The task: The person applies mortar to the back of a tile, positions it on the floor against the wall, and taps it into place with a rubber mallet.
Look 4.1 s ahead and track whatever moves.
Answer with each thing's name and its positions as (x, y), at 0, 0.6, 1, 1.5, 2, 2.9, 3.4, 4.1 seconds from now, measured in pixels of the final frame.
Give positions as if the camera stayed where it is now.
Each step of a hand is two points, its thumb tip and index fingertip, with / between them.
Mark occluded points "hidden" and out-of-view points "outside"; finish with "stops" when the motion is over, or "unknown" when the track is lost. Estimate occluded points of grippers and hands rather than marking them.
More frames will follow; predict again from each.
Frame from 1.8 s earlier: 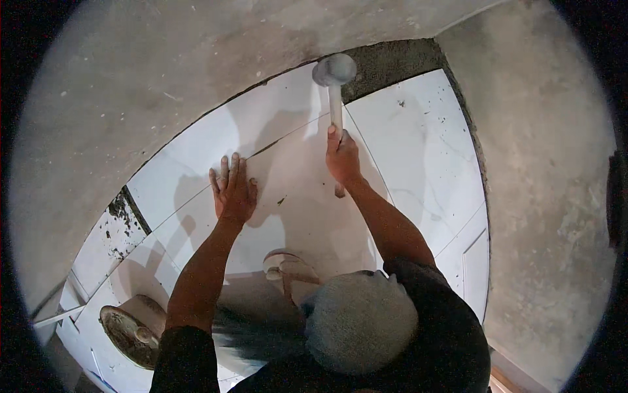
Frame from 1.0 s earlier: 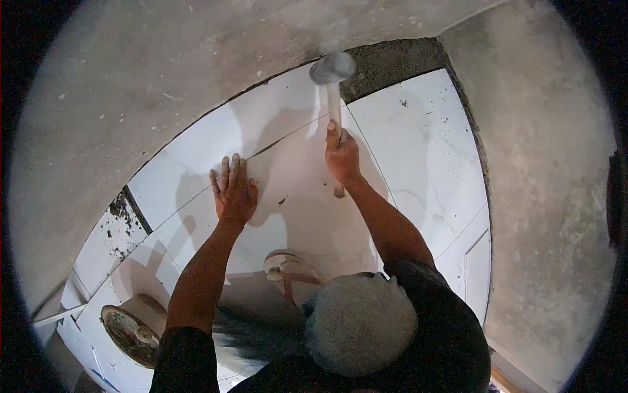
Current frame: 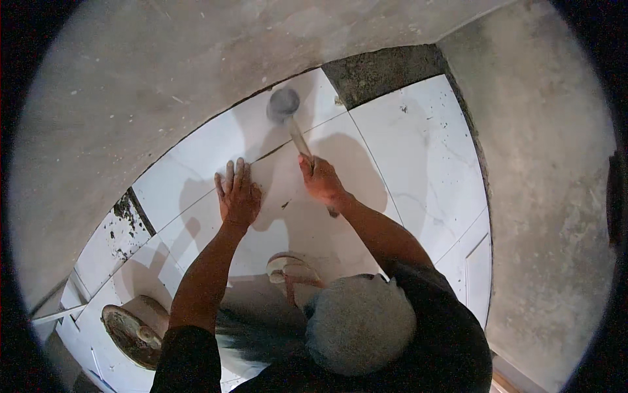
rubber mallet with wooden handle: (294, 132) (307, 120) (303, 126) (287, 131) (278, 138) (256, 127) (236, 132) (222, 161)
left hand: (254, 187)/(247, 166) (201, 171)/(180, 152) (195, 165)/(171, 150) (196, 161)/(174, 149) (198, 153)/(177, 146) (176, 173)/(152, 182) (176, 175)/(149, 190) (155, 173)/(142, 179)
right hand: (301, 154)/(308, 163) (308, 153)/(313, 165) (301, 161)/(308, 169) (299, 162)/(304, 164) (295, 162)/(304, 174) (274, 177)/(287, 174) (259, 182)/(270, 182) (245, 180)/(263, 192)

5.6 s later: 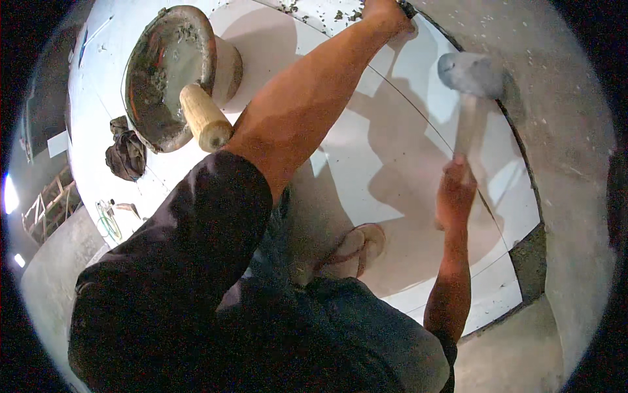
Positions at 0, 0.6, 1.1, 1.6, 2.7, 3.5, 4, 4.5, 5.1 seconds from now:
rubber mallet with wooden handle: (467, 120) (479, 174) (419, 244) (388, 264) (407, 277) stops
dark brown rag: (126, 153) (126, 153) (126, 153) (126, 153) (126, 153) (126, 153) (126, 153) (126, 153) (164, 165)
left hand: (407, 26)/(390, 17) (410, 78)/(403, 48) (421, 146)/(433, 110) (453, 200)/(476, 176) (401, 142)/(412, 111) (379, 170)/(395, 144) (175, 218)/(160, 207) (166, 194)/(146, 196) (163, 170)/(170, 170)
right hand: (448, 157)/(443, 171) (452, 206)/(437, 213) (402, 267)/(385, 273) (373, 283)/(364, 283) (469, 227)/(496, 222) (541, 286)/(542, 297) (526, 247)/(529, 240) (206, 333)/(240, 212) (134, 252)/(147, 215)

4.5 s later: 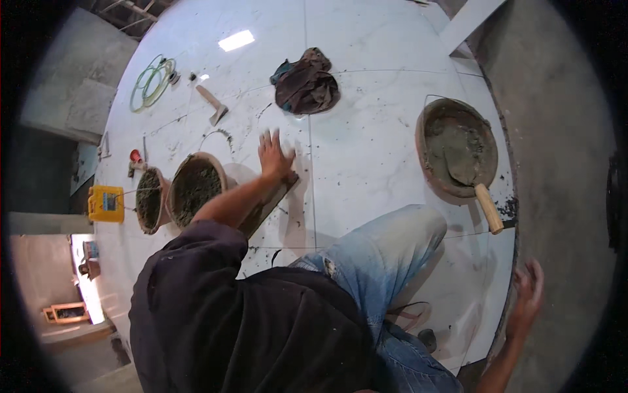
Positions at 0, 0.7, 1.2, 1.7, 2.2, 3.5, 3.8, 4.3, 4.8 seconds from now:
rubber mallet with wooden handle: (427, 341) (427, 341) (427, 341) (427, 341) (396, 333) (484, 317) (486, 318) (482, 324) (478, 331)
dark brown rag: (305, 84) (352, 147) (358, 170) (364, 177) hidden (460, 295) stops
left hand: (293, 151)/(276, 129) (340, 145)/(342, 152) (327, 164)/(340, 170) (363, 179)/(364, 153) (491, 289)/(499, 285) (494, 287)/(504, 281) (494, 286)/(504, 280) (484, 291)/(500, 283) (479, 295)/(496, 290)
right hand: (527, 277)/(533, 262) (390, 198)/(397, 186) (327, 179)/(350, 162) (486, 297)/(502, 281) (388, 343)/(389, 349) (475, 326)/(466, 324) (472, 326)/(466, 324) (468, 330)/(460, 328) (464, 334)/(459, 332)

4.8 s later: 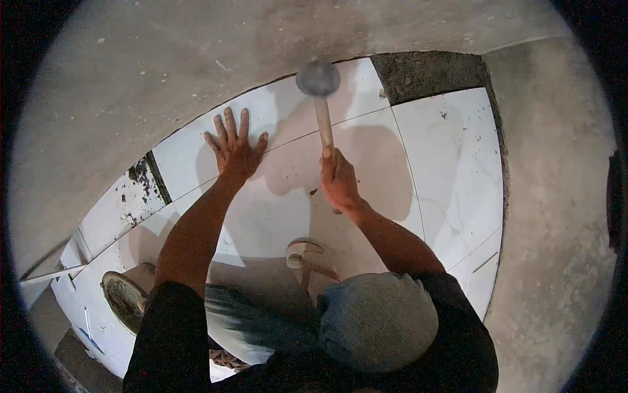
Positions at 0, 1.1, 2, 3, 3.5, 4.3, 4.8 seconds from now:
rubber mallet with wooden handle: (322, 109) (341, 95) (345, 100) (360, 97) (348, 109) (284, 119) (277, 123)
left hand: (262, 138)/(245, 112) (274, 139)/(263, 111) unknown
right hand: (324, 156)/(327, 156) (342, 141)/(345, 148) (350, 136)/(349, 146) (365, 130)/(362, 153) (347, 151)/(335, 167) (308, 167)/(310, 171) (304, 167)/(310, 168)

